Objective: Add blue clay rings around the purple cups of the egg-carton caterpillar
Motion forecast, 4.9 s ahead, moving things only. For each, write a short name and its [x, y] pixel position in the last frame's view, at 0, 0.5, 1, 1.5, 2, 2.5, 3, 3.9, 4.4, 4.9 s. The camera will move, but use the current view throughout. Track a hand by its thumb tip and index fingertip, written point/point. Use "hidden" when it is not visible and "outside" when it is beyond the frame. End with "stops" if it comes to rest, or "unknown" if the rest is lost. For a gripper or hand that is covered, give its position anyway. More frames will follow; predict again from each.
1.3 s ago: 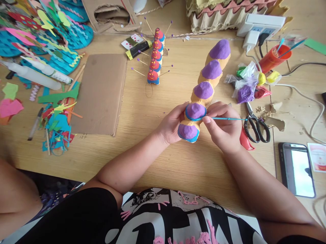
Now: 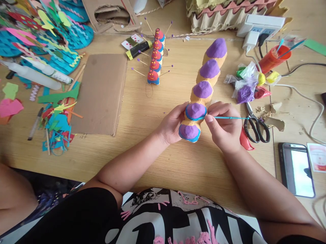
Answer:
egg-carton strip with purple and blue clay cups: [203, 91] [204, 92] [204, 92] [203, 92] [196, 90] [197, 94] [199, 96] [200, 89] [202, 92] [199, 96]
thin blue sculpting tool: [224, 118] [224, 117] [225, 117] [226, 118] [217, 120] [217, 124] [214, 122] [217, 111] hidden hidden
left hand: [191, 101]/[196, 104] [190, 102]/[198, 104] [193, 99]/[196, 108] [193, 96]/[196, 108] [186, 94]/[187, 105] [189, 91]/[189, 110] [192, 102]/[191, 114] [193, 95]/[196, 104] [195, 99]/[197, 105] [193, 101]/[198, 105]
right hand: [203, 121]/[210, 121] [204, 121]/[209, 121] [207, 119]/[210, 120] [208, 118]/[210, 120] [194, 122]/[203, 122] [193, 125]/[199, 125] [191, 123]/[198, 123] [212, 105]/[202, 110] [211, 105]/[203, 110] [209, 105]/[200, 114]

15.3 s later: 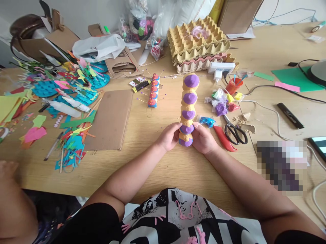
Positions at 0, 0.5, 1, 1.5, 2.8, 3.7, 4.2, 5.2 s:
left hand: [182, 122]/[185, 126] [180, 116]/[185, 122] [183, 118]/[185, 124] [185, 125]/[184, 129] [183, 123]/[184, 129] [181, 117]/[184, 125] [179, 115]/[180, 121] [180, 118]/[181, 123]
right hand: [193, 123]/[189, 127] [192, 123]/[188, 126] [192, 123]/[188, 126] [192, 124]/[191, 126] [195, 123]/[194, 128] [201, 121]/[200, 129] [193, 124]/[196, 129] [187, 129]/[190, 130]

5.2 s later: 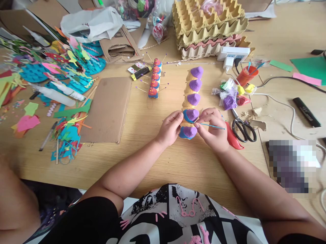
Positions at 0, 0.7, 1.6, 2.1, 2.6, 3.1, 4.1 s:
left hand: [186, 111]/[185, 116] [183, 110]/[182, 121] [185, 113]/[183, 123] [184, 112]/[182, 123] [186, 113]/[181, 125] [187, 114]/[181, 126] [187, 116]/[183, 128]

